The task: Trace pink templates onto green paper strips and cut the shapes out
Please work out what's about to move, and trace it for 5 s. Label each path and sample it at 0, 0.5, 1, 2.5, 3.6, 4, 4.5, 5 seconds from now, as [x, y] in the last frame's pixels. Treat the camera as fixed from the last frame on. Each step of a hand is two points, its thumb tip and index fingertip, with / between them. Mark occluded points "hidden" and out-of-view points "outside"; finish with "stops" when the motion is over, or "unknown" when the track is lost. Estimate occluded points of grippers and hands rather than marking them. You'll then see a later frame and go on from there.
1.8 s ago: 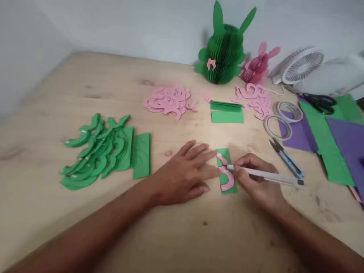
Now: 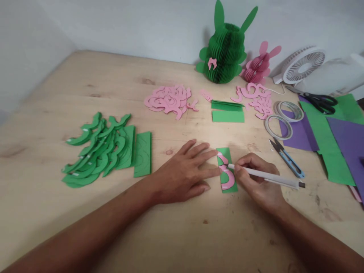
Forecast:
white pen: [266, 176] [266, 176] [265, 176] [264, 177] [263, 181] [254, 184] [265, 174] [267, 213]
right hand: [237, 168]/[238, 172] [236, 168]/[237, 172] [236, 168]/[236, 171] [234, 168]/[234, 174] [236, 166]/[233, 163] [233, 169]/[226, 162] [240, 163]/[234, 158] [243, 191]/[235, 177]

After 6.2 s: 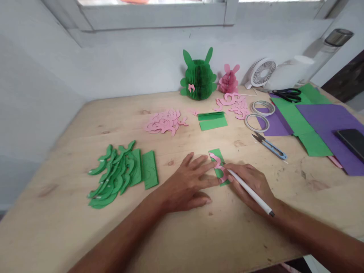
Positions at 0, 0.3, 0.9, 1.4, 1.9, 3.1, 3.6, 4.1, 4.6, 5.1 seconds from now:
white pen: [250, 192] [250, 191] [250, 191] [250, 191] [250, 191] [251, 192] [258, 173] [249, 166] [246, 168] [245, 169]
right hand: [232, 177]/[223, 169] [232, 176]/[223, 169] [231, 177]/[223, 170] [232, 176]/[223, 169] [232, 176]/[222, 168] [231, 177]/[222, 170] [231, 170]/[228, 171] [224, 168]/[226, 170] [221, 170]/[222, 170] [221, 171]/[221, 170]

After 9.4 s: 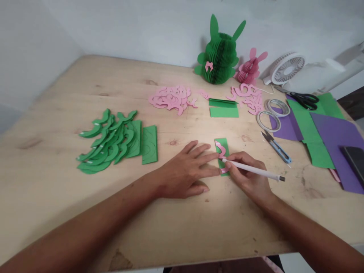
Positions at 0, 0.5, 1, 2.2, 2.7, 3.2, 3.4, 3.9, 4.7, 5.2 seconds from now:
white pen: [253, 169] [252, 169] [259, 166] stops
right hand: [227, 164]/[227, 163] [226, 164]/[226, 163] [231, 161]/[231, 162] [233, 160]/[234, 163] [233, 161]/[234, 164] [235, 161]/[236, 165] [235, 162]/[236, 166] [235, 163]/[236, 167] [234, 164]/[237, 170] [232, 164]/[234, 170]

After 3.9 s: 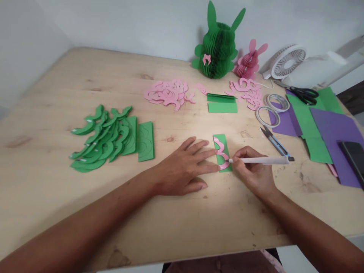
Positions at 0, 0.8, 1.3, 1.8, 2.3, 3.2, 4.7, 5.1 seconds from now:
white pen: [261, 160] [260, 160] [258, 161] [256, 163] [254, 164] [252, 164] [249, 156] [245, 155]
left hand: [206, 185]/[221, 170] [206, 185]/[221, 169] [206, 185]/[222, 170] [206, 185]/[221, 170] [206, 185]/[222, 170] [206, 185]/[222, 170] [214, 148]/[221, 143] [215, 148]/[220, 149]
right hand: [234, 159]/[235, 163] [233, 160]/[235, 166] [231, 161]/[233, 166] [228, 162]/[230, 167] [227, 164]/[229, 168] [226, 164]/[228, 168] [240, 149]/[232, 144] [238, 152]/[230, 147]

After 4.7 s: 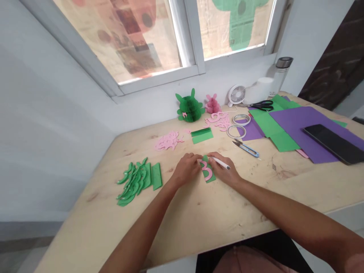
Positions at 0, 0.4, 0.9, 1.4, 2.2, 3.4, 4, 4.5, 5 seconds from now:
white pen: [221, 162] [218, 163] [219, 163] [220, 162] [222, 164] [223, 163] [223, 165] [223, 167] [221, 172]
pink wavy paper template: [206, 169] [207, 171] [202, 179] [179, 167] [183, 166] [187, 166] [189, 169] [200, 173] [200, 174]
left hand: [197, 165]/[203, 160] [200, 165]/[204, 165] [195, 175]/[195, 176] [176, 174]/[172, 173] [176, 176]/[172, 172] [180, 173]/[178, 170] [181, 174]/[180, 171] [193, 171]/[194, 169] [188, 167]/[192, 162]
right hand: [211, 160]/[207, 158] [211, 162]/[206, 161] [211, 163]/[206, 161] [212, 162]/[208, 160] [213, 163]/[209, 160] [212, 161]/[208, 159] [211, 164]/[208, 159] [211, 166]/[206, 161] [209, 169]/[203, 167]

